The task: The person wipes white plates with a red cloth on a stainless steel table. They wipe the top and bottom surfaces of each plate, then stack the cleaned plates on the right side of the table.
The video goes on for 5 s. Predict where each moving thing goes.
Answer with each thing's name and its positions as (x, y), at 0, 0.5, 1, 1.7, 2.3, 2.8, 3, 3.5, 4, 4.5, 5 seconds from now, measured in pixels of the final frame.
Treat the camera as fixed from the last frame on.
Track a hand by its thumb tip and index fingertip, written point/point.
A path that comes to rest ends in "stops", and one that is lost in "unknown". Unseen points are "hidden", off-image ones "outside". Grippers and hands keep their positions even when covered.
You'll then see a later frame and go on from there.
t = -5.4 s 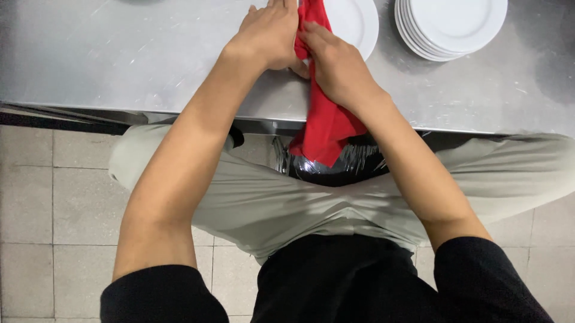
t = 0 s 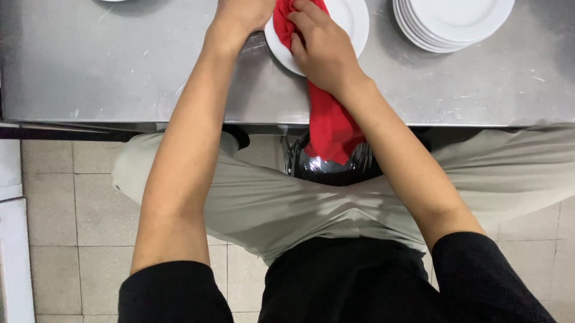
red cloth: (328, 106) (338, 100) (353, 104) (362, 106) (326, 112) (338, 113) (339, 116) (342, 116) (342, 119) (329, 106) (355, 107)
white plate: (316, 29) (317, 27) (318, 28) (320, 25) (322, 26) (324, 29) (325, 33) (326, 32) (328, 36) (327, 31) (322, 32)
right hand: (298, 33)/(290, 16) (330, 30)/(312, 13) (357, 61)/(332, 40) (373, 68)/(338, 47) (304, 47)/(287, 27) (333, 60)/(315, 41) (333, 59)/(317, 42) (335, 62)/(320, 45) (341, 65)/(325, 46) (321, 40)/(303, 15) (370, 50)/(354, 26)

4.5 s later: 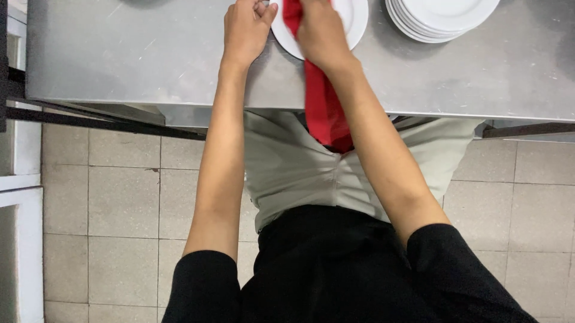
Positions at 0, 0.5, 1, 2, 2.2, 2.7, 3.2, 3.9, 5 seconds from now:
red cloth: (321, 90) (346, 91) (318, 100) (342, 93) (324, 92) (359, 95) (360, 87) (332, 91) (329, 92)
white plate: (319, 16) (314, 16) (314, 16) (314, 16) (314, 17) (293, 17) (278, 1) (289, 27) (288, 27)
left hand: (270, 7)/(261, 14) (268, 3)/(262, 11) (266, 3)/(268, 6) (266, 3)/(268, 7) (265, 4)/(265, 11) outside (251, 0)/outside (289, 70)/(312, 66) (281, 78)/(307, 68)
right hand: (313, 24)/outside (360, 34)/(344, 11) (305, 55)/(284, 34) (347, 32)/(337, 22) (311, 23)/(295, 8) (367, 48)/(353, 24) (373, 42)/(364, 16) (333, 18)/outside (335, 23)/outside

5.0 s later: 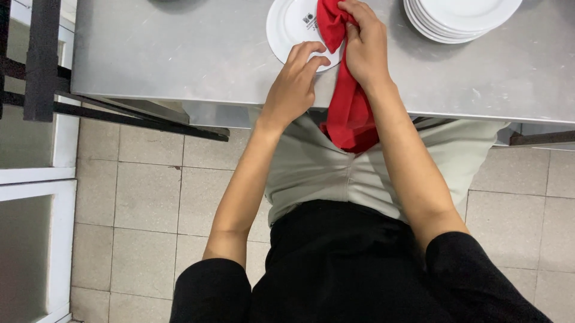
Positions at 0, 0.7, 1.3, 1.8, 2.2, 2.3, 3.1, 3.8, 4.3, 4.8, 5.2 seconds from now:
red cloth: (346, 92) (332, 91) (356, 103) (351, 98) (355, 90) (354, 88) (345, 30) (343, 21) (341, 103) (337, 87) (337, 86)
white plate: (307, 29) (312, 27) (315, 23) (321, 26) (328, 2) outside outside outside outside stops
white plate: outside outside outside outside outside outside outside outside outside outside (177, 2)
left hand: (300, 77)/(325, 67) (309, 57)/outside (302, 51)/(273, 0) (280, 12)/(279, 10) outside outside (463, 9)/(499, 2) (458, 34)/(479, 17) outside outside outside
right hand: (353, 25)/(337, 3) (314, 14)/(305, 10) (353, 53)/(341, 39) (353, 38)/(357, 15) (364, 37)/(364, 13) (359, 39)/(362, 16) (347, 40)/(349, 19) (352, 30)/(347, 10) (349, 22)/(348, 3) (342, 9)/outside (338, 8)/outside

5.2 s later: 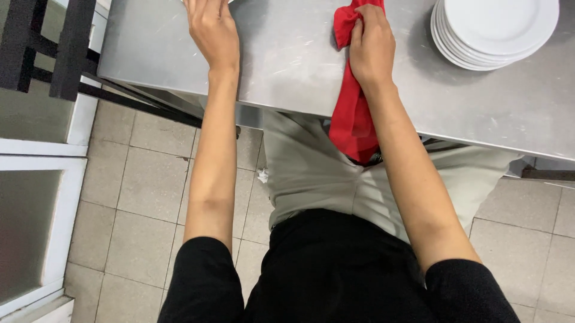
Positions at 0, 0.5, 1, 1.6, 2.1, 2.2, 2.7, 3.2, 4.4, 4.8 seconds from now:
white plate: (208, 1) (330, 14) (336, 26) (347, 22) (345, 23) (345, 23) (346, 23) (348, 21) stops
left hand: outside (325, 43)/(332, 43) (328, 73)/(333, 55) (347, 68)/(303, 4) (346, 66)/(303, 2) (344, 66)/(304, 4) (345, 67)/(303, 3) (343, 66)/(303, 1) (343, 67)/(304, 3) (344, 70)/(305, 4)
right hand: (363, 23)/(356, 13) (415, 13)/outside (380, 20)/(372, 7) (363, 31)/(357, 10) (345, 30)/(340, 23) (345, 30)/(337, 16) (344, 31)/(340, 20) (346, 29)/outside (345, 26)/(343, 4) (348, 46)/(330, 24)

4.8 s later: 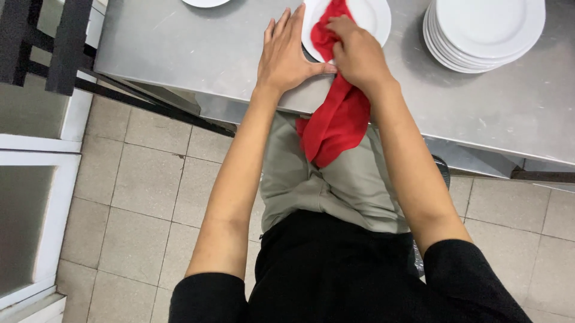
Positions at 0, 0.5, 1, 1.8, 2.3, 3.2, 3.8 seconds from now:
red cloth: (340, 103) (339, 102) (345, 96) (349, 100) (338, 101) (347, 111) (325, 105)
white plate: (346, 22) (344, 19) (348, 15) (366, 28) (345, 29) (341, 35) (341, 35)
left hand: (340, 71)/(302, 5) (322, 61)/(300, 6) (335, 63)/(303, 7) (314, 40)/(311, 18) (302, 30)/(301, 14) (296, 28)/(298, 13) (293, 32)/(298, 13)
right hand: (344, 47)/(327, 26) (333, 50)/(314, 35) (362, 33)/(350, 23) (366, 48)/(352, 33) (336, 53)/(317, 37) (357, 64)/(348, 60) (312, 53)/(305, 24)

